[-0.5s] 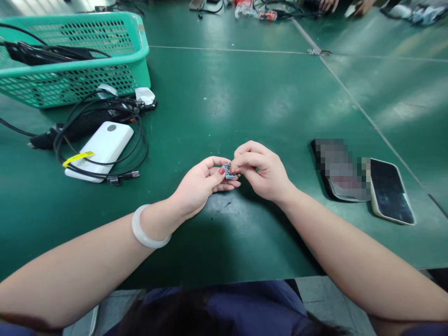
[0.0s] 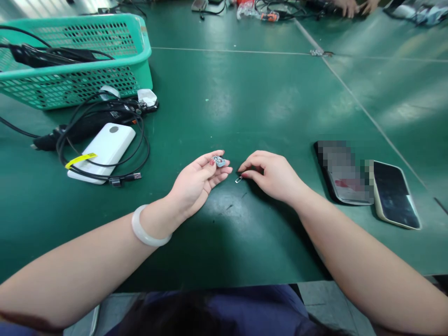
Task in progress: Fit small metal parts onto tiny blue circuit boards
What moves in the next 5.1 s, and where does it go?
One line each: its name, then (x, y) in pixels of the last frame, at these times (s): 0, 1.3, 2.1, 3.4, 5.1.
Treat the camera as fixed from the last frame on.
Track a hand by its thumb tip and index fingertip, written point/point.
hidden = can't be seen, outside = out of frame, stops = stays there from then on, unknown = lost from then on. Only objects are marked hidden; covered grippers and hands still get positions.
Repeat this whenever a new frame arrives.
tiny blue circuit board: (219, 161) (226, 168) (220, 163) (228, 174) (93, 211)
small rectangular metal frame: (238, 179) (238, 179) (237, 179) (231, 174) hidden
left hand: (219, 161)/(222, 154) (236, 174)/(220, 166) (227, 167)/(216, 160) (236, 181)/(226, 170) (108, 213)/(104, 200)
right hand: (243, 171)/(239, 174) (238, 164)/(237, 171) (242, 176)/(237, 179) (241, 168)/(234, 174) (234, 167)/(229, 169)

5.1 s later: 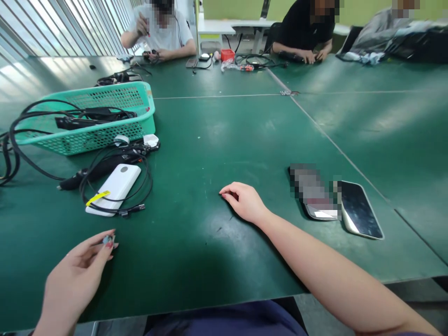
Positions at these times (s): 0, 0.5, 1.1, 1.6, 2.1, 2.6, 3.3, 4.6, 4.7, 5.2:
tiny blue circuit board: (108, 241) (111, 245) (163, 211) (202, 185) (207, 190) (212, 193) (215, 196) stops
left hand: (120, 242)/(117, 230) (113, 246)/(116, 238) (165, 212)/(168, 207) (203, 183)/(206, 181) (211, 186)/(211, 185) (218, 194)/(219, 186) (223, 203)/(222, 189) stops

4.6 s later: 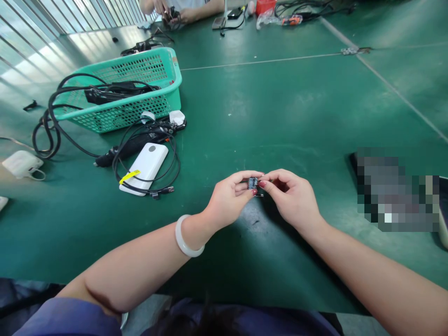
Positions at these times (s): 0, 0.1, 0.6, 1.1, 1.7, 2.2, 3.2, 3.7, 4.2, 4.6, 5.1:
tiny blue circuit board: (253, 183) (254, 184) (254, 185) (243, 172) (246, 176) (250, 178) (252, 181) (253, 181) (254, 185) (258, 187) (265, 196)
left hand: (259, 191)/(263, 177) (259, 192)/(263, 176) (260, 193)/(262, 173) (247, 177)/(247, 167) (252, 177)/(247, 165) (255, 180)/(248, 171) (259, 184)/(251, 176) (258, 186)/(250, 177) (261, 193)/(251, 182) (265, 191)/(258, 181) (271, 198)/(267, 190)
right hand: (261, 181)/(259, 184) (260, 181)/(259, 184) (259, 183)/(260, 187) (266, 183)/(261, 179) (265, 183)/(258, 187) (262, 184)/(260, 190) (272, 172)/(269, 174) (270, 173)/(268, 179) (265, 181)/(264, 188) (273, 180)/(268, 188) (276, 188)/(268, 201)

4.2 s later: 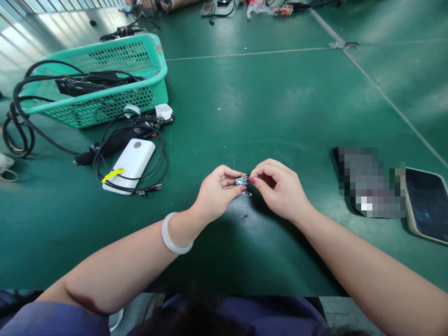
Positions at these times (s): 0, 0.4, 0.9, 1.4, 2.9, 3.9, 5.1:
tiny blue circuit board: (242, 181) (245, 183) (251, 192) (250, 192) (228, 165) (241, 175) (238, 171)
left hand: (249, 189)/(239, 178) (252, 187)/(245, 177) (257, 194)/(254, 185) (256, 193)/(253, 185) (228, 164)/(223, 160) (246, 181)/(238, 176) (241, 175)/(234, 168)
right hand: (253, 177)/(252, 183) (260, 175)/(255, 183) (262, 183)/(254, 197) (263, 185)/(253, 196) (244, 186)/(242, 185) (249, 175)/(251, 177) (250, 186)/(245, 188)

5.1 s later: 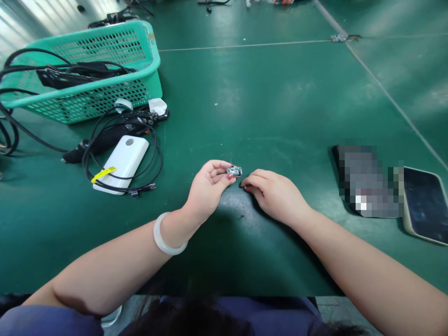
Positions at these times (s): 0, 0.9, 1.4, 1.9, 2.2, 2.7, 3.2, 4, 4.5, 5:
tiny blue circuit board: (234, 171) (241, 177) (241, 179) (237, 173) (197, 181) (123, 222) (122, 221) (219, 169) (222, 167) (226, 169)
thin copper-tipped metal strip: hidden hidden hidden hidden hidden hidden hidden (233, 192) (233, 192) (239, 185)
left hand: (237, 175)/(230, 168) (245, 184)/(242, 172) (246, 185)/(244, 173) (237, 176)/(237, 166) (191, 182)/(194, 172) (126, 222)/(127, 214) (125, 221)/(131, 208) (217, 164)/(225, 163) (225, 167)/(227, 157) (228, 168)/(230, 158)
right hand: (247, 186)/(242, 187) (256, 174)/(250, 180) (253, 175)/(248, 180) (262, 165)/(254, 166) (260, 161)/(254, 163) (257, 163)/(250, 163) (256, 165)/(248, 164) (260, 170)/(252, 171) (254, 176)/(246, 176) (238, 186)/(235, 188)

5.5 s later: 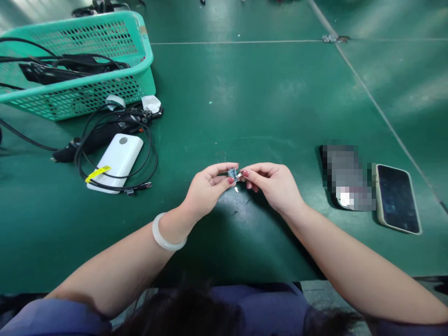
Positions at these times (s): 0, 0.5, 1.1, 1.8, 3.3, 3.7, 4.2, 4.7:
tiny silver metal contact: (237, 189) (237, 189) (238, 183) (241, 175) (243, 176) hidden hidden hidden
left hand: (238, 178)/(236, 165) (240, 185)/(243, 172) (241, 184)/(237, 166) (224, 170)/(226, 162) (232, 171)/(229, 164) (231, 170)/(228, 163) (237, 177)/(228, 169) (240, 181)/(228, 173)
right hand: (241, 172)/(238, 174) (241, 175)/(240, 181) (237, 176)/(242, 182) (243, 180)/(235, 183) (251, 170)/(242, 168) (246, 172)/(244, 177) (244, 175)/(238, 178) (244, 174)/(236, 177)

